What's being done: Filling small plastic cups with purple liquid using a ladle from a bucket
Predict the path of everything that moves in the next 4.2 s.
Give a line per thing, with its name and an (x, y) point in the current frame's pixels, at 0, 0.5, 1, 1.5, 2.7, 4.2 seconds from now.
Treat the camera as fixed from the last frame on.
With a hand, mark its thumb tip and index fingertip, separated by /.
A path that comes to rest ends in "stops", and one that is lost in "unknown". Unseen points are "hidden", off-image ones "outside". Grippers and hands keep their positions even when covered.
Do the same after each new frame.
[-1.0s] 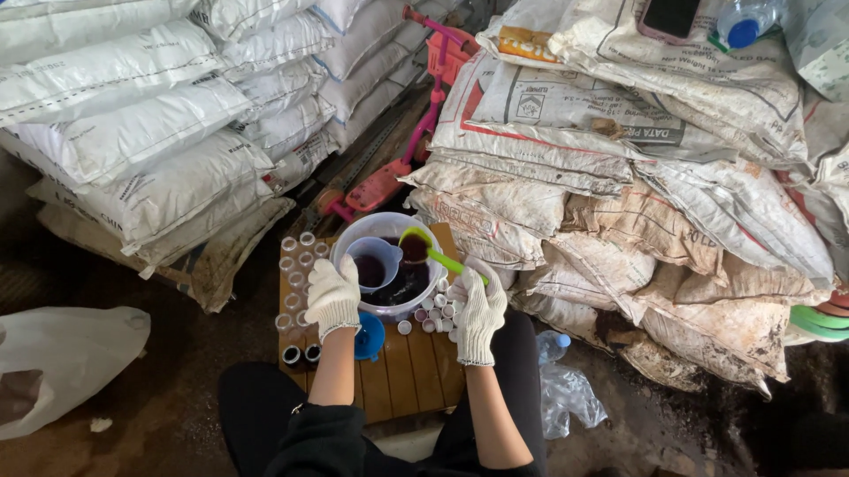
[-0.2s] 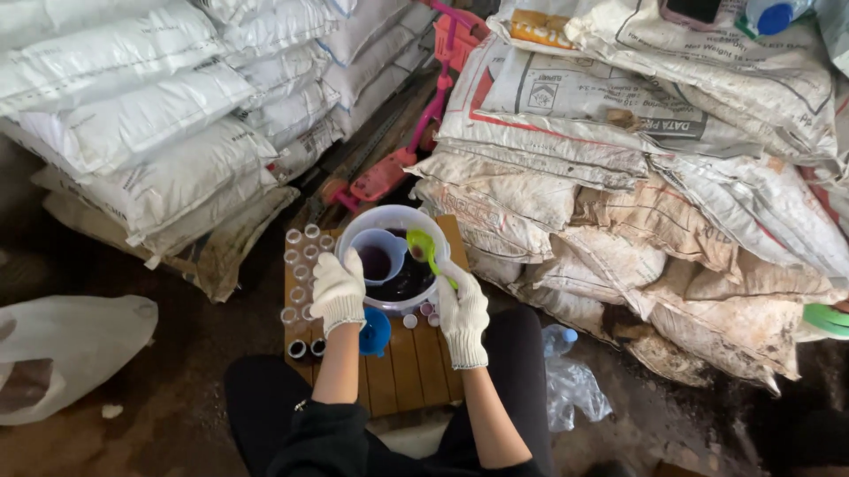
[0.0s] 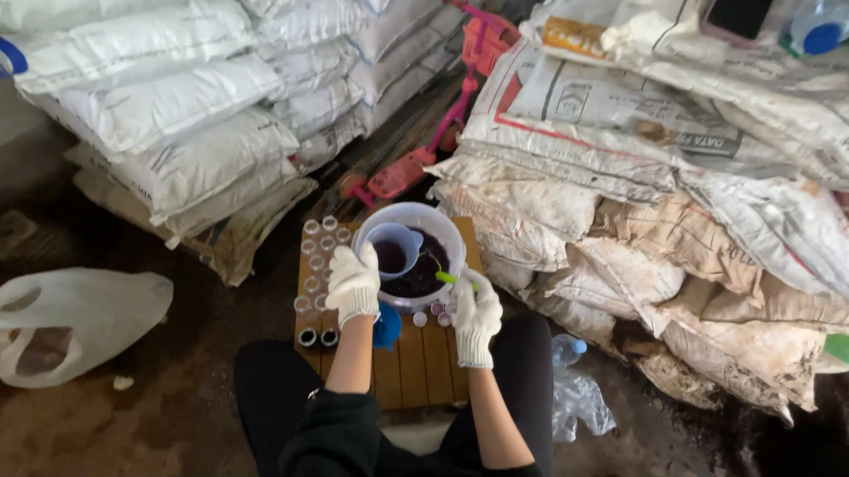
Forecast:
green plastic ladle: (444, 277) (454, 276) (451, 254) (434, 212) (447, 276) (449, 231)
right hand: (460, 283)/(463, 273) (502, 270)/(503, 269) (493, 271)/(495, 257) (474, 274)/(482, 256) (476, 274)/(481, 271) (487, 274)/(489, 260)

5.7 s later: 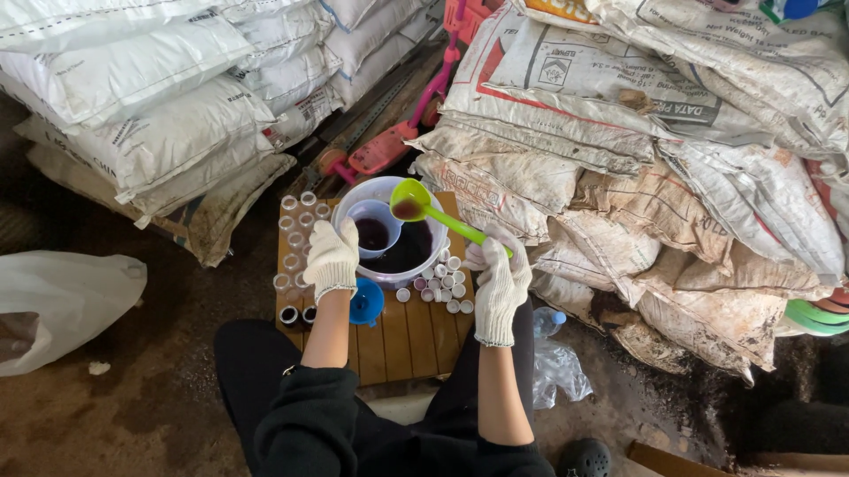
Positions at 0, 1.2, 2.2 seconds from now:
green plastic ladle: (436, 216) (410, 231) (374, 257)
translucent blue measuring cup: (371, 228) (385, 235) (342, 259)
left hand: (346, 221)/(322, 228) (367, 208)/(346, 219) (297, 249)/(293, 287)
right hand: (492, 238)/(492, 228) (430, 222)/(429, 212) (434, 282)/(425, 277)

